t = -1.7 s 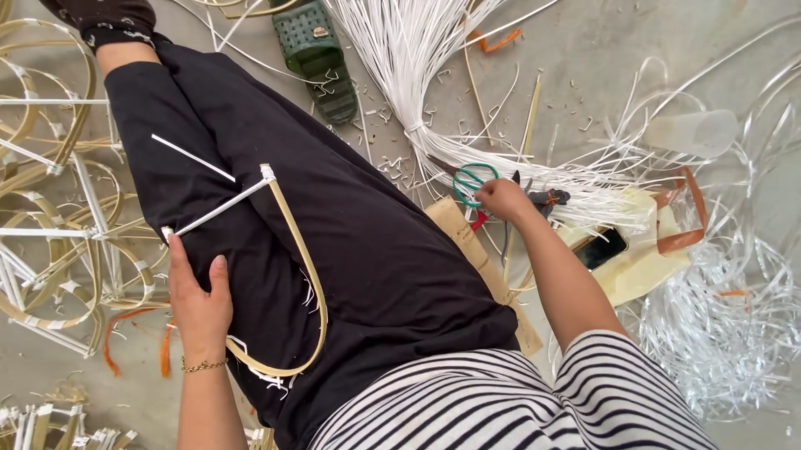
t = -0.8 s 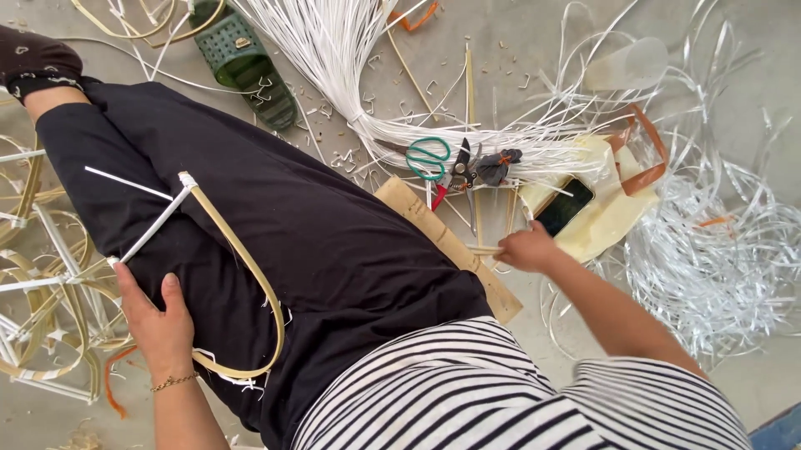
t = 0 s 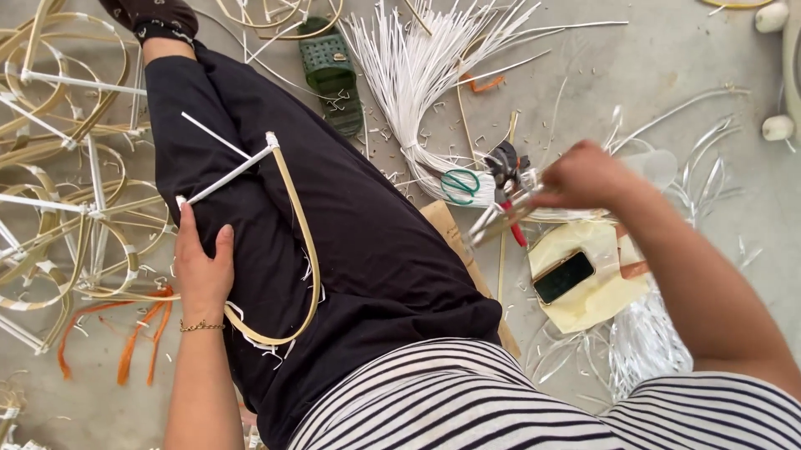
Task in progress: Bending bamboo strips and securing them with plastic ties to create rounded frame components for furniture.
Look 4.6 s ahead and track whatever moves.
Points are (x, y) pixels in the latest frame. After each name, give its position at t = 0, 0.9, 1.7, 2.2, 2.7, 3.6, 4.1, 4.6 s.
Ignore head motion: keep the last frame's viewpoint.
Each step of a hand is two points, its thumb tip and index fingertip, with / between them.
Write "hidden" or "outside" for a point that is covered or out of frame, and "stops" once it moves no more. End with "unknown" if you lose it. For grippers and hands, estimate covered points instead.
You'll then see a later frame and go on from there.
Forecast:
single U-shaped bamboo frame with white crossbar: (253, 244) (248, 203) stops
double U-shaped bamboo frame with white ties: (513, 210) (276, 63) (295, 200) (298, 230) (276, 282) (296, 311) (189, 319) (199, 350)
left hand: (229, 226)/(182, 199) (213, 152)/(209, 131) (189, 196)/(187, 175) (196, 193)/(216, 188) (195, 187)/(221, 192) (305, 228)/(320, 236) (232, 275)/(237, 282) (283, 331)/(265, 318)
right hand: (529, 207)/(554, 194) (407, 70)/(397, 142) (371, 145)/(368, 177) (365, 241)/(369, 258) (365, 214)/(356, 213) (307, 206)/(317, 223) (295, 257)/(318, 278) (297, 306)/(318, 302)

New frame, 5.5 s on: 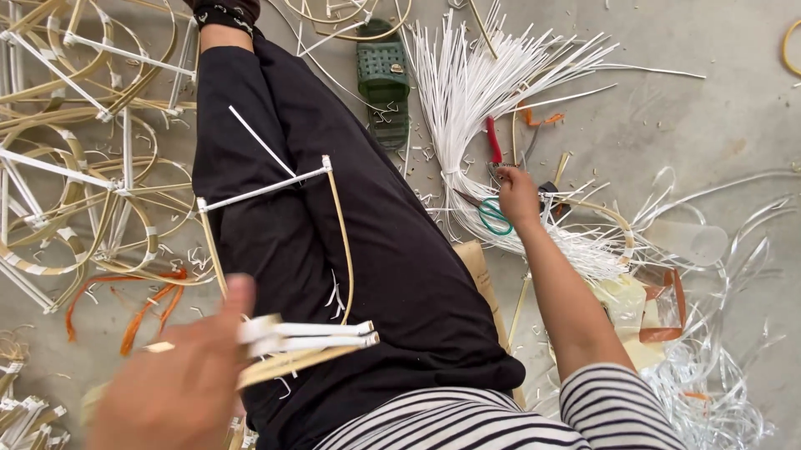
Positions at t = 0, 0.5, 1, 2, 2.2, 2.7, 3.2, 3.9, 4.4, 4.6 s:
double U-shaped bamboo frame with white ties: (250, 356) (136, 384) (260, 405) outside outside hidden hidden hidden hidden hidden
double U-shaped bamboo frame with white ties: (591, 240) (591, 240) (591, 240) (591, 240) (591, 240) (591, 240) (591, 240) (605, 230) (423, 273) (319, 368)
red-handled pruning shears: (504, 156) (504, 156) (560, 200) (398, 319) (397, 316) (362, 358) (392, 339) stops
left hand: (244, 341)/(238, 285) (127, 348)/(173, 323) (275, 311)/(303, 294) (287, 386)/(309, 396) (287, 389)/(310, 393) (5, 307)/outside (308, 384)/(312, 356) (327, 351)/(328, 313) (329, 272)/(253, 205) (242, 259)/(236, 242)
right hand: (504, 180)/(498, 169) (528, 164)/(524, 158) (556, 237)/(571, 211) (413, 340)/(389, 287) (408, 348)/(379, 296) (373, 396)/(356, 347) (520, 210)/(517, 198) (576, 238)/(588, 230) (527, 335)/(498, 297) (449, 374)/(390, 301)

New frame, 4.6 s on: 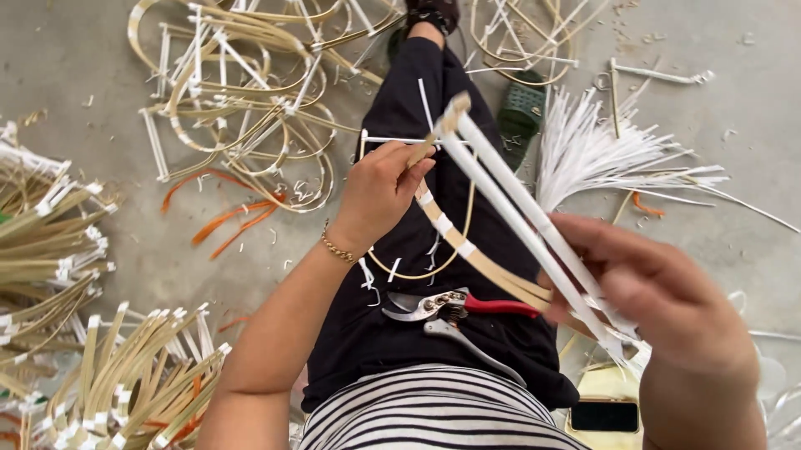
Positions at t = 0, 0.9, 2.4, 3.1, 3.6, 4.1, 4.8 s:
double U-shaped bamboo frame with white ties: (513, 231) (487, 174) (513, 227) (516, 249) (531, 254) (507, 285) (409, 300)
left hand: (430, 162)/(426, 150) (419, 176)/(424, 184) (421, 248)/(403, 248) (393, 211)/(387, 208) (388, 199)/(379, 199) (355, 169)/(337, 122) (291, 191)/(288, 151)
right hand: (617, 277)/(561, 223) (529, 262)/(525, 245) (598, 231)/(583, 187) (644, 330)/(645, 278) (681, 381)/(687, 324) (606, 379)/(601, 327) (499, 369)/(486, 321)

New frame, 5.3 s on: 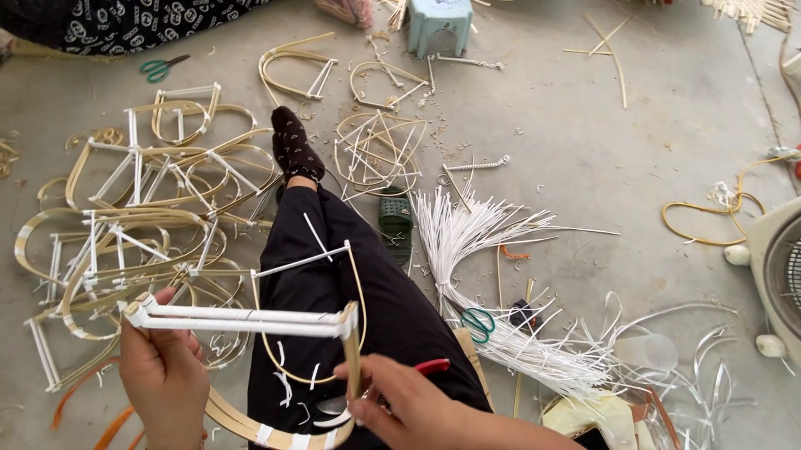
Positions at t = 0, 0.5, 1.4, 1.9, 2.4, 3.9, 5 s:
single U-shaped bamboo frame with white crossbar: (310, 316) (310, 316) (310, 316) (321, 304) (332, 317) (336, 281) (360, 273)
double U-shaped bamboo frame with white ties: (250, 369) (324, 390) (266, 290) hidden hidden hidden hidden
red-handled pruning shears: (382, 390) (382, 390) (382, 390) (382, 390) (382, 390) (498, 319) hidden
left hand: (168, 314)/(172, 291) (294, 321)/(307, 285) (201, 260)/(219, 263) (283, 312)/(269, 308) (282, 318)/(288, 306) (346, 301)/(339, 290) (286, 277)/(310, 282)
right hand: (353, 407)/(341, 374) (356, 351)/(345, 353) (375, 348)/(363, 344) (390, 344)/(381, 334) (385, 341)/(382, 299) (501, 328)/(504, 314) (455, 295)/(442, 283)

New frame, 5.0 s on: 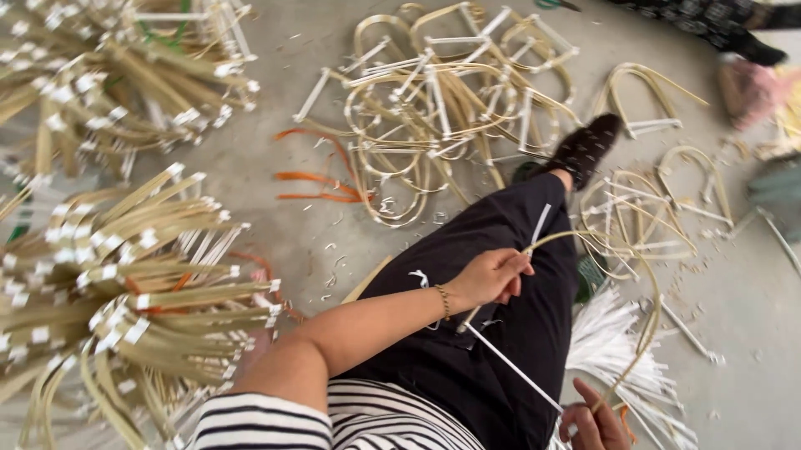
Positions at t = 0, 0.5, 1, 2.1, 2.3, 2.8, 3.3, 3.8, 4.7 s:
single U-shaped bamboo frame with white crossbar: (569, 319) (611, 317) (649, 315) outside outside outside outside (711, 442) (711, 205)
left hand: (525, 258)/(527, 277) (497, 255)/(496, 261) (488, 300)/(488, 277) (482, 343)/(473, 320) (474, 336)/(465, 314) (468, 327)/(461, 305) (469, 324)/(461, 302) (475, 345)/(465, 323) (537, 243)/(545, 253)

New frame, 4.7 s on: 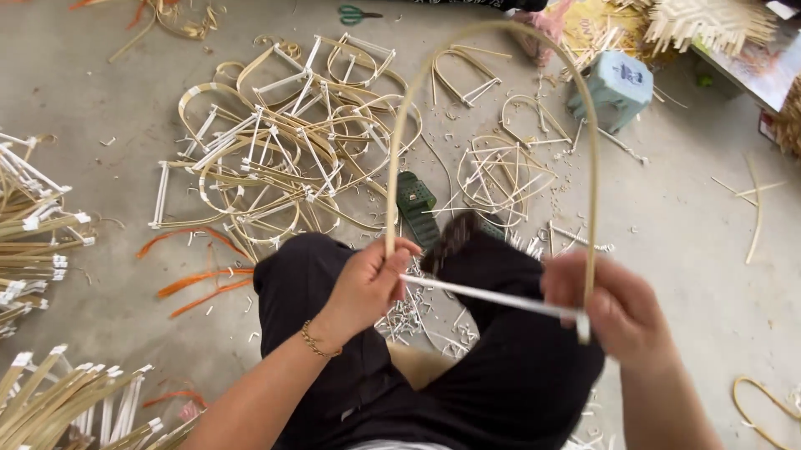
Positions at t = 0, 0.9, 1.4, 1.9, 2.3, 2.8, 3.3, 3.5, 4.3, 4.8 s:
single U-shaped bamboo frame with white crossbar: (493, 175) hidden hidden (365, 151) (505, 120) (433, 272) (434, 298) (436, 295) (427, 300) (431, 289)
single U-shaped bamboo frame with white crossbar: (466, 75) (466, 75) (469, 100) (506, 57) (732, 152) (582, 242) (474, 268) (459, 271) (445, 280) (435, 277)
right hand: (596, 294)/(560, 266) (458, 143)/(467, 126) (467, 138)/(466, 135) (557, 73)/(553, 70) (741, 249)/(732, 232) (620, 329)/(599, 327) (527, 328)/(504, 311) (510, 336)/(488, 319) (477, 337)/(487, 307) (489, 331)/(492, 305)

